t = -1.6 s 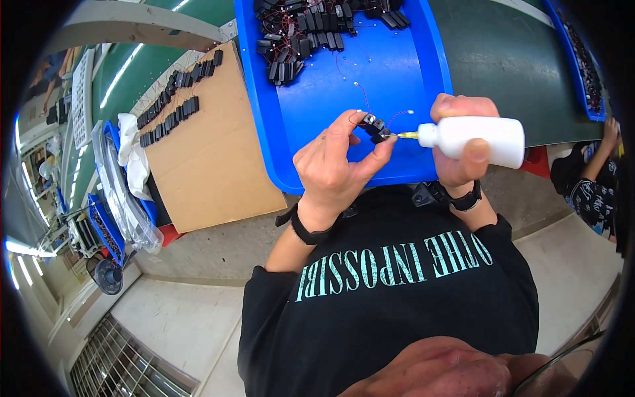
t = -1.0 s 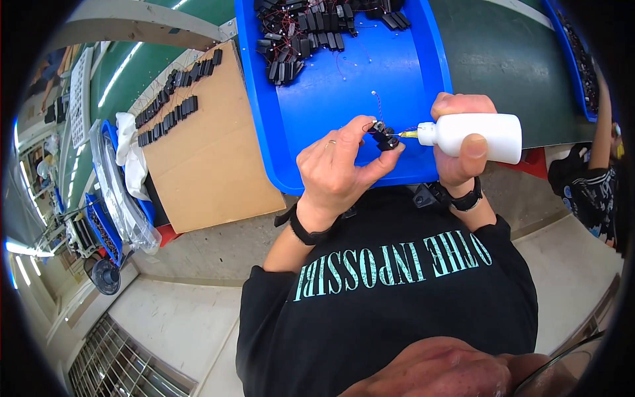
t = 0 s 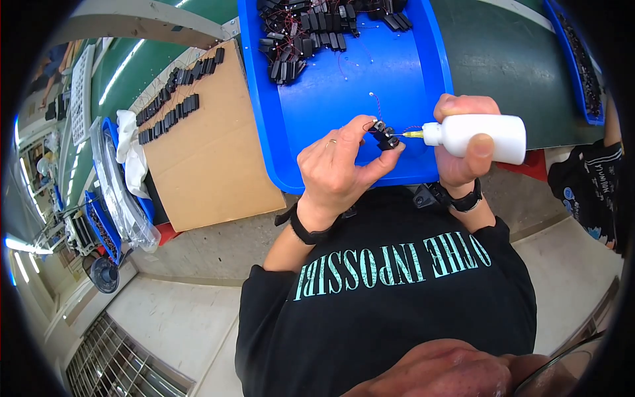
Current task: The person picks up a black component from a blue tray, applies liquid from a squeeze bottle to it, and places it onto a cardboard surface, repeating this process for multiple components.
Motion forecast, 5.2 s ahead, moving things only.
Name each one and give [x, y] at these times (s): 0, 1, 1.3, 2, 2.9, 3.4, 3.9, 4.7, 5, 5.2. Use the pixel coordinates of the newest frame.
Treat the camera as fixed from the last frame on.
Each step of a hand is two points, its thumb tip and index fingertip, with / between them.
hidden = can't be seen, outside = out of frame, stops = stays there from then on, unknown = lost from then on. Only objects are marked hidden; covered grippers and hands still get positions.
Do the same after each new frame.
white squeeze bottle with needle tip: [477, 137] [466, 140] [467, 139] [492, 138] [476, 117] [449, 98] [462, 94] stops
bunch of black wired components: [384, 135] [386, 137] [386, 138] [381, 133] [205, 93] [188, 101] stops
black wired component: hidden hidden hidden hidden [221, 95] [221, 95] [213, 94] [203, 93] stops
left hand: [393, 140]/[370, 118] [392, 143]/[372, 120] [391, 144]/[371, 120] [382, 140]/[364, 118] [209, 96]/[200, 111] [310, 119]/[304, 116] [261, 73]/[247, 81] [194, 87]/[186, 90] [162, 76]/[175, 57] [167, 78]/[182, 59]
right hand: [475, 139]/[445, 104] [457, 147]/[432, 107] [458, 147]/[434, 105] [500, 144]/[463, 98] [479, 118]/[446, 86] [445, 92]/[427, 85] [457, 87]/[441, 76] [455, 90]/[439, 79] stops

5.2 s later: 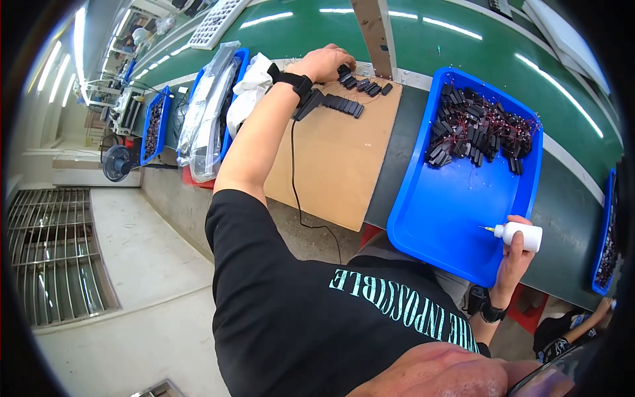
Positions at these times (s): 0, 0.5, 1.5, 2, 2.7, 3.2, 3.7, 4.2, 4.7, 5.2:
black wired component: [343, 69] [339, 68] [336, 67] [332, 67] [330, 67] [320, 51] [336, 67] [355, 90] [379, 122] [379, 122]
bunch of black wired components: hidden hidden hidden hidden hidden hidden [437, 156] [437, 156] [441, 157] [428, 190]
left hand: [330, 70]/[352, 67] [329, 70]/[343, 68] [333, 74]/[341, 68] [331, 73]/[341, 69] [326, 66]/[333, 60] [320, 55]/[320, 47] [370, 123]/[370, 118] [389, 117]/[382, 118] [435, 170]/[426, 155] [424, 199]/[421, 184]

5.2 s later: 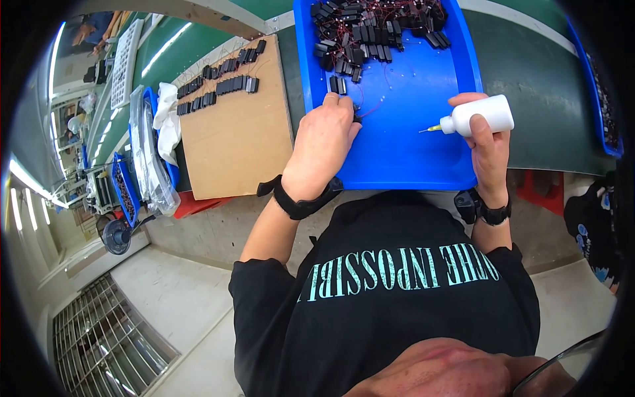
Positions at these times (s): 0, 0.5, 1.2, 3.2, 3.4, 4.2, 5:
white squeeze bottle with needle tip: [479, 117] [510, 129] [486, 168] [473, 165] [474, 164] [479, 164] [482, 162]
bunch of black wired components: [355, 116] [381, 118] [393, 128] [397, 132] stops
left hand: [357, 127]/[343, 114] [387, 134]/[379, 110] [405, 144]/[387, 106] [406, 148]/[389, 108] unknown
right hand: [473, 120]/[459, 104] [514, 127]/[485, 104] [484, 189]/[466, 123] [456, 175]/[447, 126] [457, 182]/[447, 125] [464, 177]/[459, 121] [468, 171]/[460, 121]

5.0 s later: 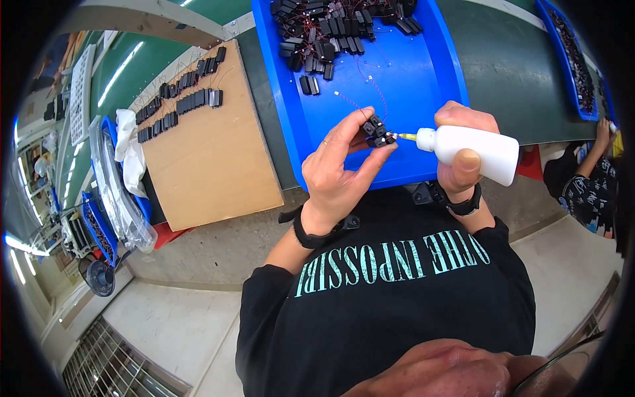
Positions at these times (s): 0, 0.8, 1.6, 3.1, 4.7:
white squeeze bottle with needle tip: [471, 151] [473, 150] [467, 147] [413, 117] [485, 136]
right hand: [461, 163]/[443, 112] [472, 169]/[446, 108] [458, 162]/[435, 112] [390, 132]/[405, 74] [505, 144]/[464, 98]

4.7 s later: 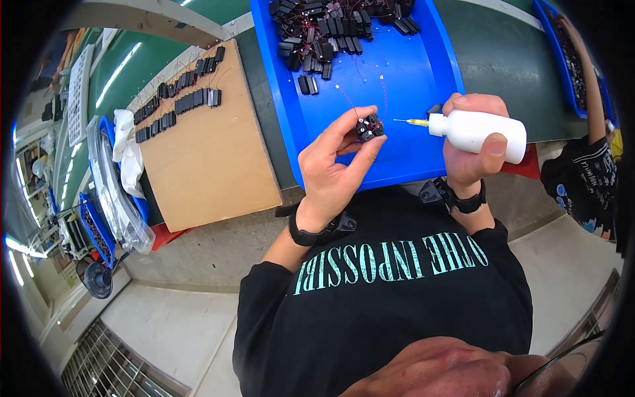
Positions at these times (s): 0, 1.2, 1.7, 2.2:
right hand: [501, 140]/[460, 96] [481, 137]/[445, 102] stops

